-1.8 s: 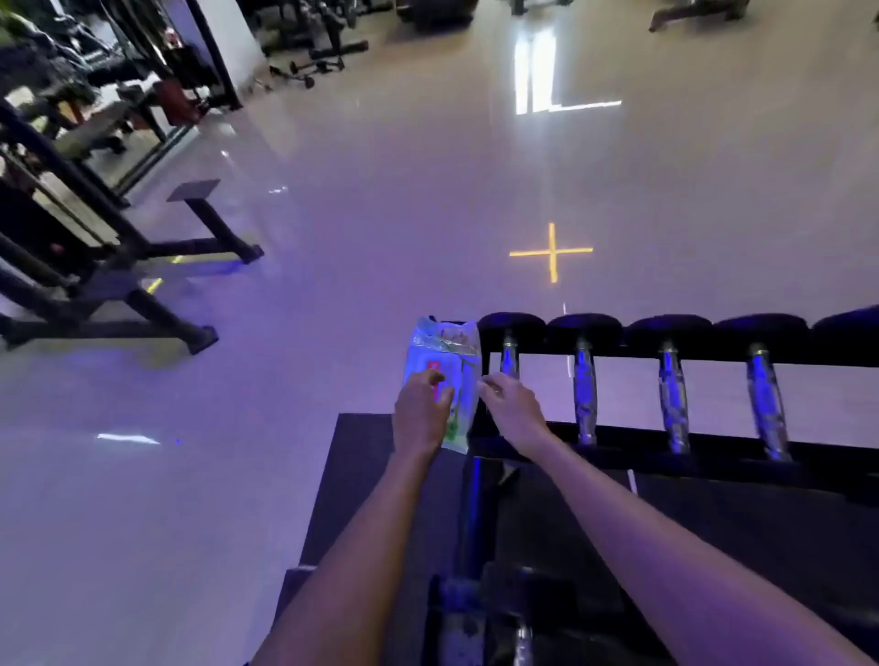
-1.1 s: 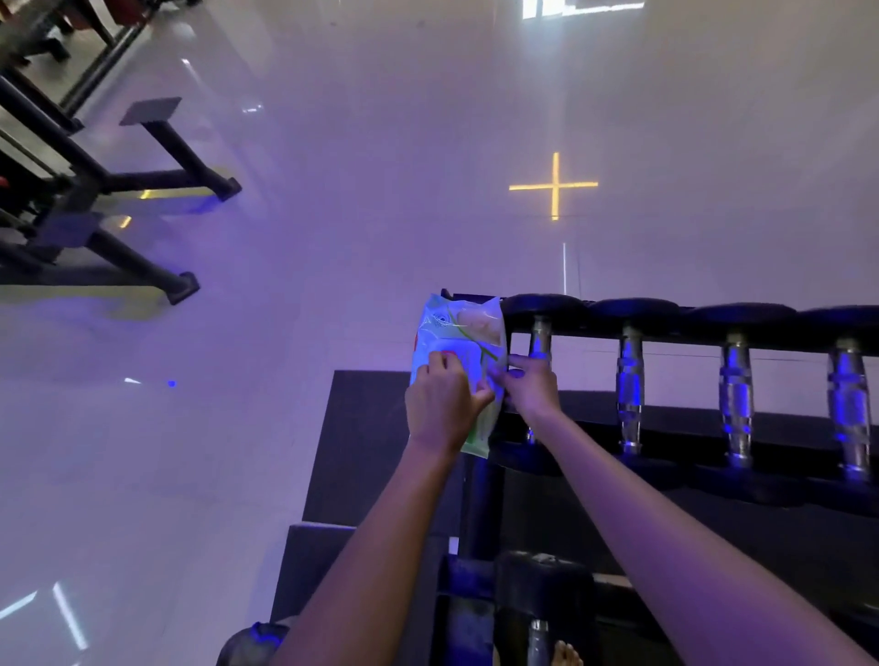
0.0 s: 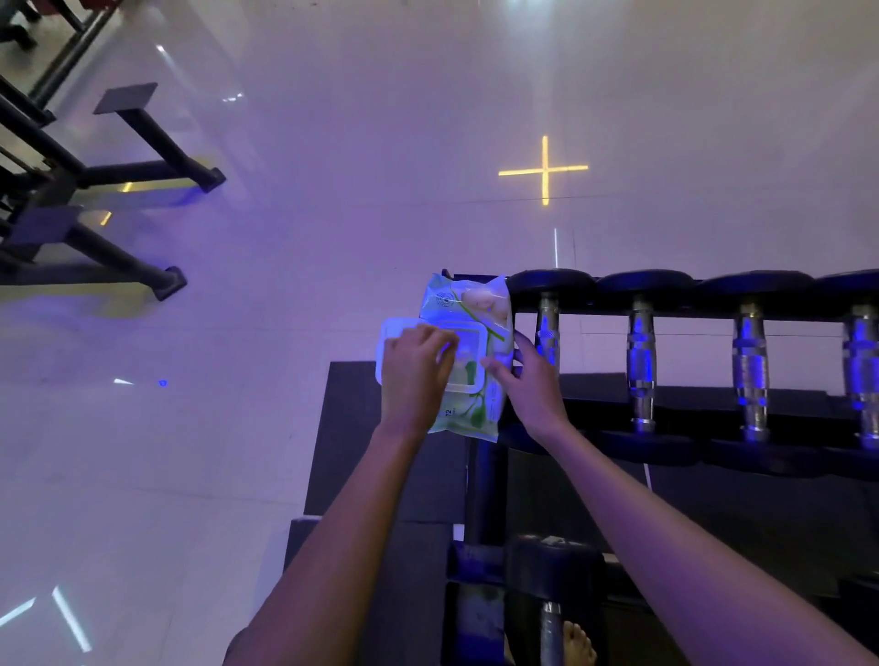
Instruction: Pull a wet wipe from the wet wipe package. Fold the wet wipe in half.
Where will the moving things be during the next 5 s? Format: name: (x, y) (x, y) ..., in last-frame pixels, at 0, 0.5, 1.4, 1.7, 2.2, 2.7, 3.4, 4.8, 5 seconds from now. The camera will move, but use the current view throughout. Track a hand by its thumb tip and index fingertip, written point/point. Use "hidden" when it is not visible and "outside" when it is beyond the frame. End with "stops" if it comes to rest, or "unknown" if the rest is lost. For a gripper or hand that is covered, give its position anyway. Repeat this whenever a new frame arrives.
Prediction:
white wet wipe: hidden hidden (461, 343) (460, 325) (447, 306) (472, 297) (657, 487) outside outside
left hand: (449, 347)/(451, 346) (454, 366)/(453, 368) (459, 345)/(462, 348) (479, 346)/(458, 340) (445, 298)/(450, 311) (438, 247)/(445, 241) (734, 406)/(761, 357) outside outside
right hand: (474, 353)/(499, 335) (476, 355)/(494, 339) (480, 355)/(499, 336) (479, 355)/(500, 335) (479, 356)/(494, 338) (513, 357)/(502, 350) (726, 423)/(646, 401) outside outside

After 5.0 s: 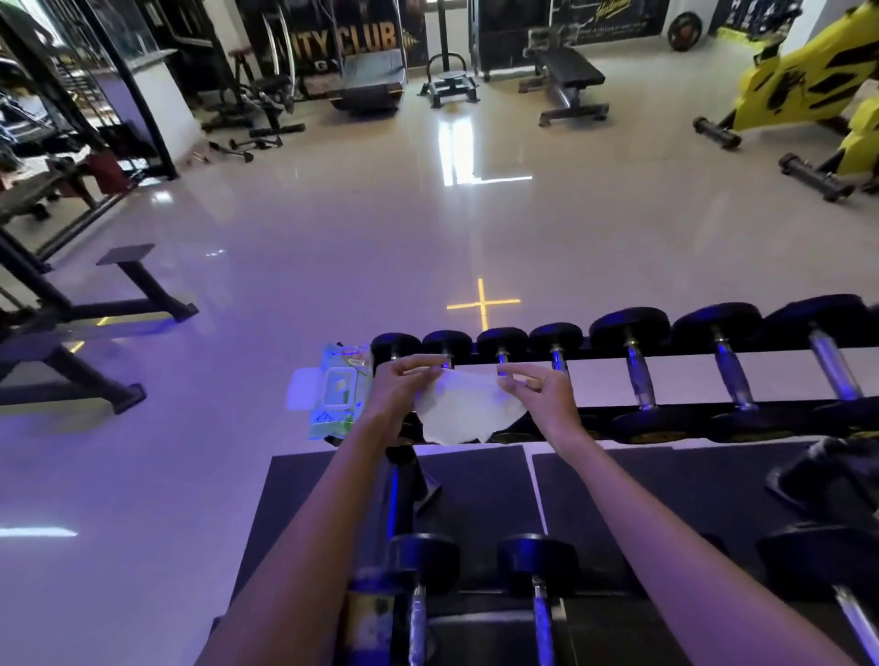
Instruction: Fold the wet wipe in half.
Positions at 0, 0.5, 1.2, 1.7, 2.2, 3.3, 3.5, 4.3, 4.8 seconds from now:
white wet wipe: (467, 405) (445, 390) (438, 404) (459, 392) (445, 408) (451, 409) (456, 409) (455, 420) (439, 406)
left hand: (440, 371)/(447, 361) (420, 375)/(424, 350) (413, 367)/(415, 352) (422, 369)/(426, 360) (450, 384)/(445, 388) (438, 385)/(435, 377) (441, 404)/(447, 376) (449, 406)/(452, 390) (430, 395)/(433, 376)
right hand: (496, 379)/(496, 368) (472, 378)/(480, 362) (470, 381)/(483, 377) (494, 353)/(496, 367) (470, 351)/(466, 365) (469, 388)/(468, 373) (470, 398)/(475, 371) (462, 378)/(457, 387) (454, 382)/(461, 360)

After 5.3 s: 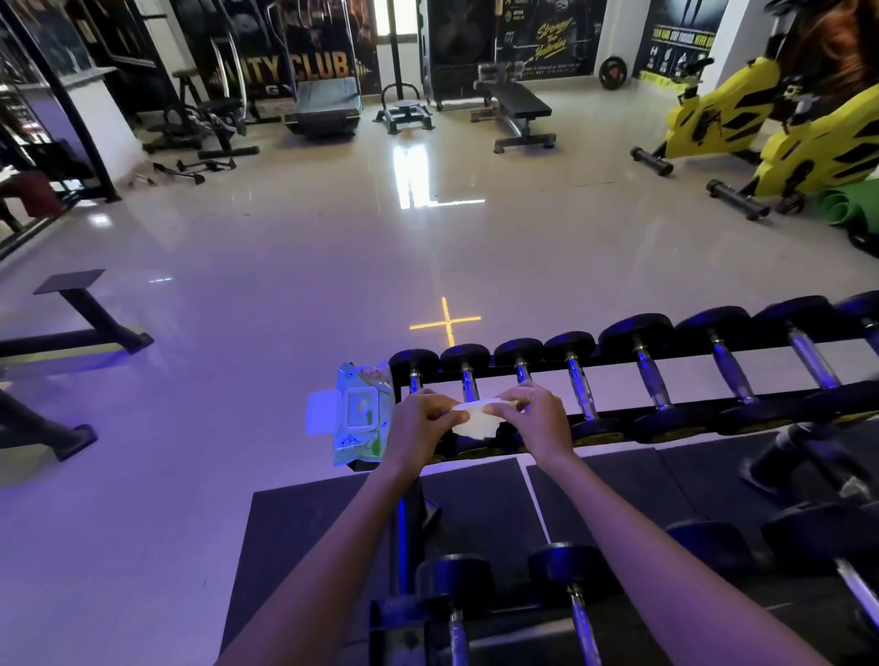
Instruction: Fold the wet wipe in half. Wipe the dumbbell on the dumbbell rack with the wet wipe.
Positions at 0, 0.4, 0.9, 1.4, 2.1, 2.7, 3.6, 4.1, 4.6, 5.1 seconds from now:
white wet wipe: (478, 419) (448, 435) (411, 406) (433, 424) (420, 432) (410, 438) (424, 432) (433, 428) (410, 373) (414, 371)
left hand: (463, 413)/(464, 410) (449, 426)/(449, 409) (414, 405)/(416, 407) (429, 435)/(426, 442) (425, 425)/(431, 434) (409, 434)/(406, 433) (437, 433)/(444, 417) (427, 425)/(436, 414) (412, 372)/(412, 370) (410, 372)/(415, 374)
right hand: (485, 406)/(490, 398) (460, 419)/(464, 428) (428, 441)/(443, 452) (429, 449)/(447, 455) (429, 446)/(438, 452) (431, 446)/(447, 454) (427, 450)/(443, 454) (427, 449)/(440, 454) (446, 445)/(449, 415) (438, 458)/(440, 452)

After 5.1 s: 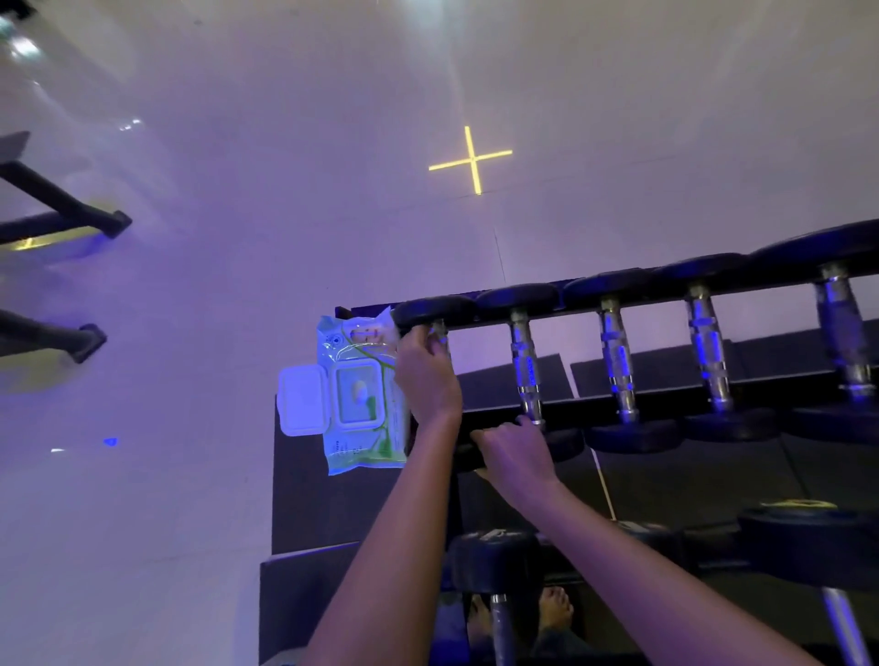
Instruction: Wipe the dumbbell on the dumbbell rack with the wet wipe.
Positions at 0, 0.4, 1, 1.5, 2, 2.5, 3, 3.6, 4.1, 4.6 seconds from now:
white wet wipe: (435, 334) (429, 335) (429, 334) (437, 393) (447, 419) (442, 417) (436, 396) (445, 349) (424, 346) (426, 359)
left hand: (428, 337)/(436, 337) (437, 351)/(447, 359) (442, 347)/(444, 343) (438, 420)/(448, 395) (445, 422)/(449, 419) (434, 417)/(442, 408) (433, 406)/(436, 401) (438, 367)/(442, 364) (417, 354)/(424, 341) (424, 367)/(431, 358)
right hand: (477, 461)/(479, 449) (481, 504)/(485, 471) (491, 473)/(489, 439) (488, 473)/(479, 438) (477, 489)/(483, 460) (486, 488)/(489, 470) (473, 456)/(480, 440) (458, 446)/(485, 433) stops

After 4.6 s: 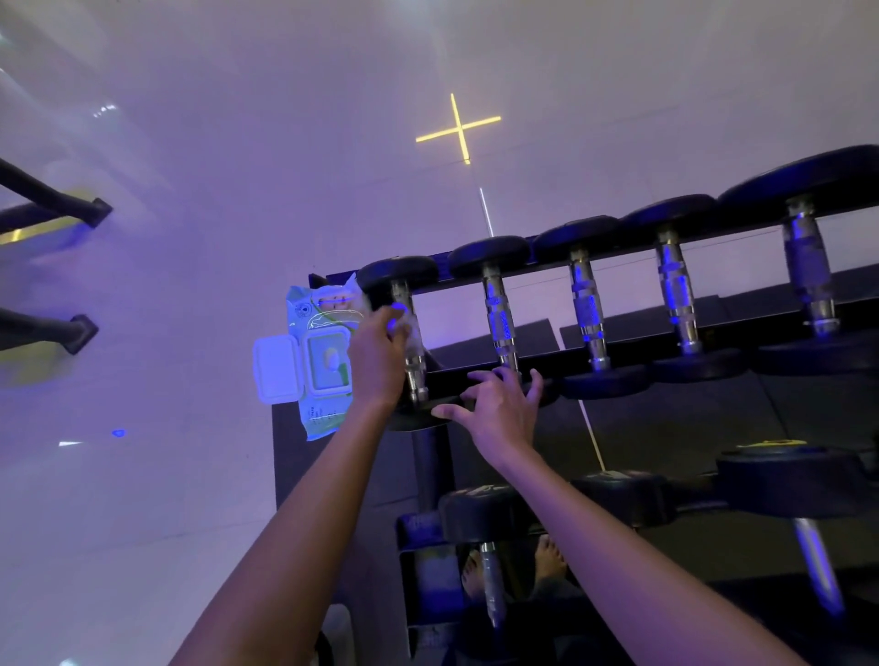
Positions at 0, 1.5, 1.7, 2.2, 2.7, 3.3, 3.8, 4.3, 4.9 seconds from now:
white wet wipe: (400, 320) (429, 375) (486, 379) (529, 370) (515, 376) (494, 374) (492, 373) (465, 290) (489, 283)
left hand: (397, 327)/(405, 319) (429, 371)/(434, 360) (484, 372)/(500, 368) (522, 391)/(526, 388) (515, 376)/(517, 377) (497, 379)/(500, 378) (494, 374)/(499, 375) (474, 284)/(468, 288) (488, 289)/(491, 282)
right hand: (436, 402)/(461, 393) (502, 414)/(517, 383) (525, 404)/(552, 384) (526, 399)/(540, 393) (524, 398)/(551, 381) (525, 398)/(554, 378) (525, 396)/(553, 375) (551, 411)/(566, 372) (531, 443)/(532, 409)

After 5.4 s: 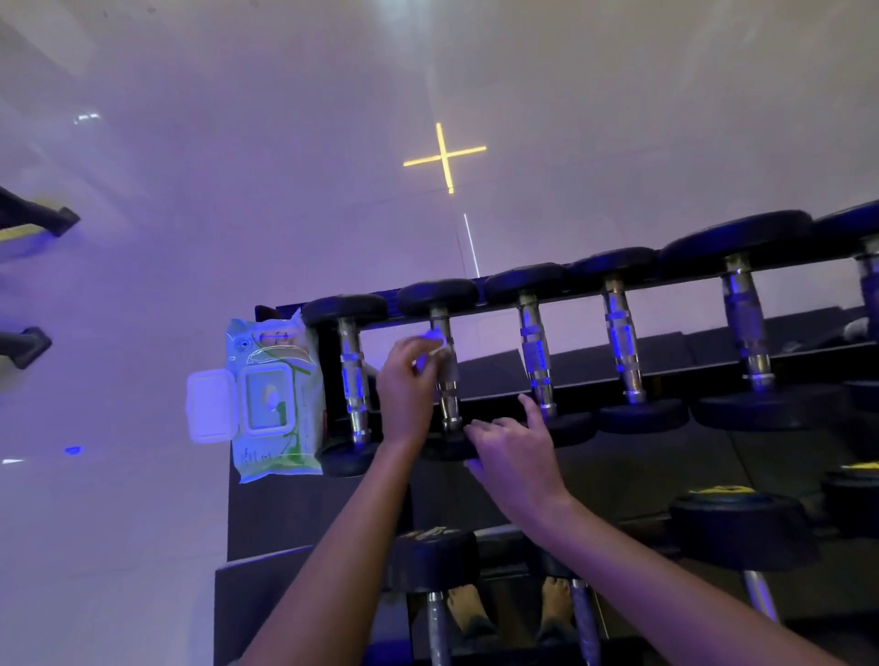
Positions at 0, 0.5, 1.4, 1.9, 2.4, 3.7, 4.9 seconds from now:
white wet wipe: (435, 347) (445, 363) (438, 331) (437, 333) (439, 330) (415, 345) (500, 402)
left hand: (441, 353)/(444, 348) (447, 370)/(451, 364) (439, 339)/(445, 330) (439, 338)/(444, 330) (444, 337)/(445, 329) (414, 345)/(416, 332) (509, 398)/(508, 383)
right hand: (476, 489)/(480, 457) (481, 481)/(485, 463) (490, 431)/(485, 424) (479, 440)/(475, 420) (461, 432)/(489, 411) (458, 433)/(487, 416) (556, 436)/(569, 413)

